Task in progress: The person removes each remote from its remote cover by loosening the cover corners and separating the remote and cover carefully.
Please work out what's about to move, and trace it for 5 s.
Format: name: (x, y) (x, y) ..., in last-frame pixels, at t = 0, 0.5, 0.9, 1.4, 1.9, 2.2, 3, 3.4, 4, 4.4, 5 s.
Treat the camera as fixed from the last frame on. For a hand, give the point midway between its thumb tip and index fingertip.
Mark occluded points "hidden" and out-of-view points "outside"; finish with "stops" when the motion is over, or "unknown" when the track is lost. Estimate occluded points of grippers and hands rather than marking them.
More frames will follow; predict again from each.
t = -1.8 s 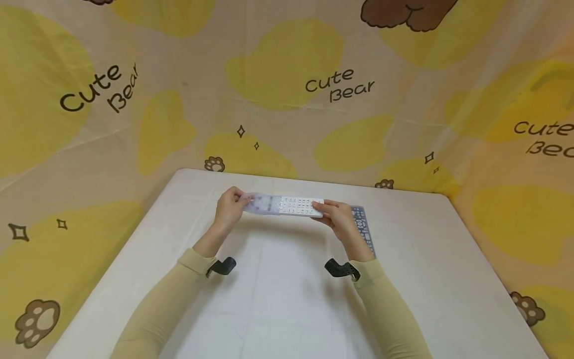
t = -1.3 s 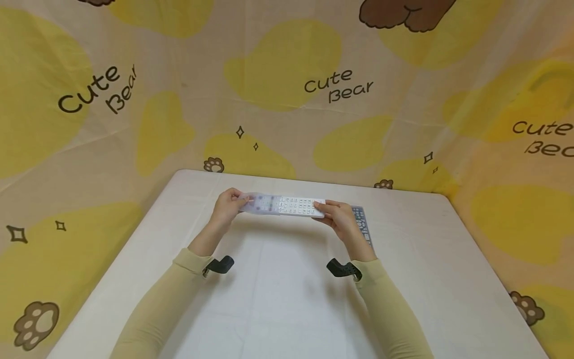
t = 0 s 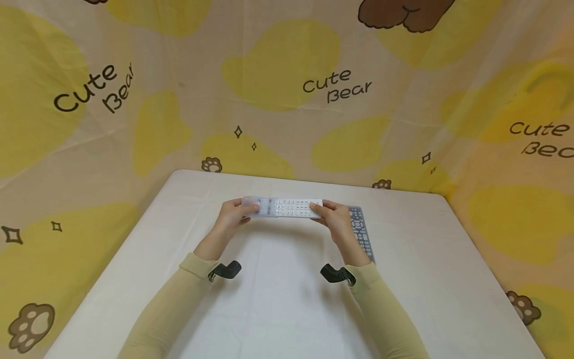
small translucent remote cover: (258, 206) (257, 207) (259, 204) (255, 205) (252, 205) (252, 206) (250, 205) (251, 204) (249, 206) (245, 205) (237, 206)
left hand: (251, 204) (250, 207) (248, 204) (244, 205) (240, 205) (239, 205) (236, 202) (239, 202) (238, 206) (233, 202) (227, 201)
right hand: (309, 203) (307, 203) (309, 203) (310, 203) (308, 204) (309, 205) (309, 207) (311, 206) (306, 209) (303, 211) (300, 211)

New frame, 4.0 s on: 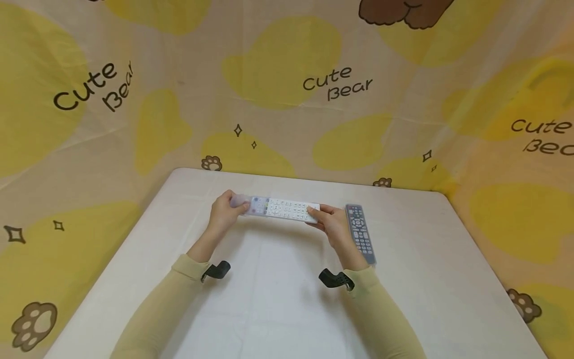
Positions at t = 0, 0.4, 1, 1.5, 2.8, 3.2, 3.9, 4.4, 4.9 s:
small translucent remote cover: (249, 204) (245, 203) (237, 205) (237, 204) (235, 202) (233, 202) (233, 203) (213, 209) (216, 211)
left hand: (238, 205) (233, 201) (228, 200) (227, 201) (222, 200) (223, 200) (223, 201) (203, 202) (204, 202)

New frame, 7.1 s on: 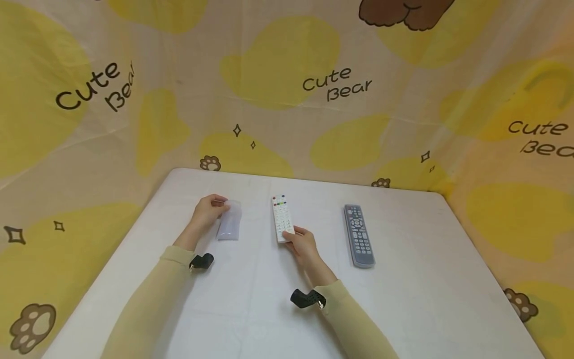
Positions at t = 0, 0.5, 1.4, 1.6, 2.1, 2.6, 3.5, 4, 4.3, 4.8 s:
white remote control: (283, 218) (267, 227) (257, 226) stops
black remote control: (359, 235) (359, 235) (359, 235) (359, 235) (359, 235) (359, 235) (359, 235) (359, 235) (357, 234) (355, 221)
long translucent remote cover: (359, 237) (359, 237) (359, 237) (359, 237) (359, 237) (359, 237) (359, 237) (359, 237) (357, 236) (355, 223)
left hand: (223, 204) (221, 206) (220, 209) (220, 209) (225, 196) (269, 198) (340, 234) (349, 238) (348, 235) (343, 224)
right hand: (283, 231) (269, 238) (260, 237) (260, 238) (284, 228) (331, 220) (369, 232) (363, 236) (361, 235) (358, 223)

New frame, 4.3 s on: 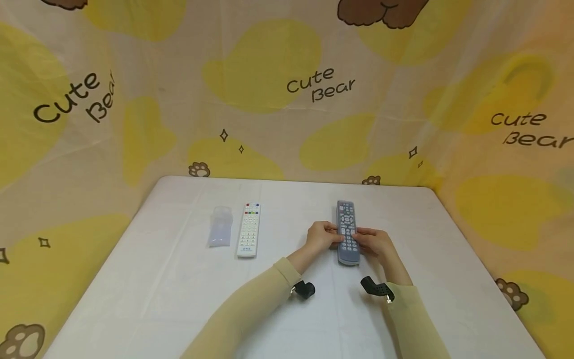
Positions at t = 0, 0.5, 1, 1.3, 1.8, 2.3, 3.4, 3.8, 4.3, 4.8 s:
black remote control: (347, 232) (344, 220) (341, 211) (342, 207) (338, 221) (337, 225) (338, 233) (336, 235) stops
long translucent remote cover: (347, 234) (344, 222) (341, 212) (342, 208) (337, 224) (337, 228) (338, 236) (336, 238) stops
left hand: (338, 235) (333, 223) (330, 213) (331, 208) (329, 210) (328, 216) (328, 220) stops
right hand: (352, 233) (348, 221) (347, 213) (347, 210) (349, 212) (346, 215) (344, 221) (341, 224) (340, 227) (340, 221)

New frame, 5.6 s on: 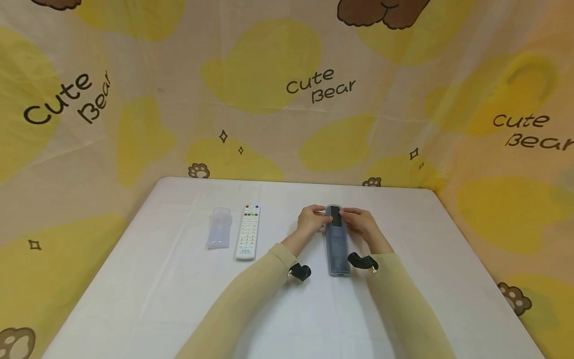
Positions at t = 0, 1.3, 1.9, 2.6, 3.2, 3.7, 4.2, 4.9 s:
black remote control: (337, 239) (339, 237) (341, 237) (343, 237) (341, 232) (341, 231) stops
left hand: (326, 213) (332, 203) (334, 203) (335, 201) (333, 196) (332, 195) stops
right hand: (339, 211) (346, 201) (349, 201) (352, 200) (352, 196) stops

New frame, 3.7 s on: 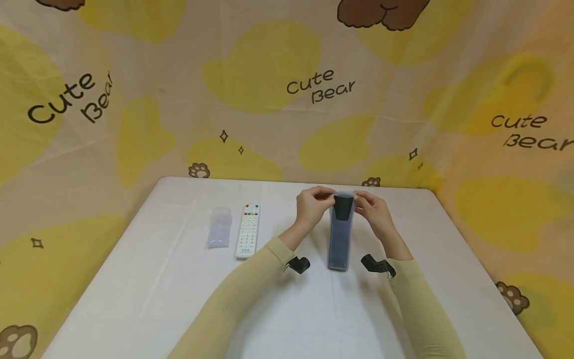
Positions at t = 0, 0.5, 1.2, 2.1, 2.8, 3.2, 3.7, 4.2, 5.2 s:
long translucent remote cover: (340, 233) (340, 233) (339, 232) (340, 234) (340, 237) (339, 238) (339, 240) (339, 242) (337, 245)
left hand: (331, 194) (332, 192) (332, 191) (333, 197) (330, 205) (328, 213) (327, 218) (327, 224) (324, 233)
right hand: (350, 195) (351, 195) (351, 194) (354, 201) (352, 209) (351, 217) (351, 220) (351, 225) (347, 238)

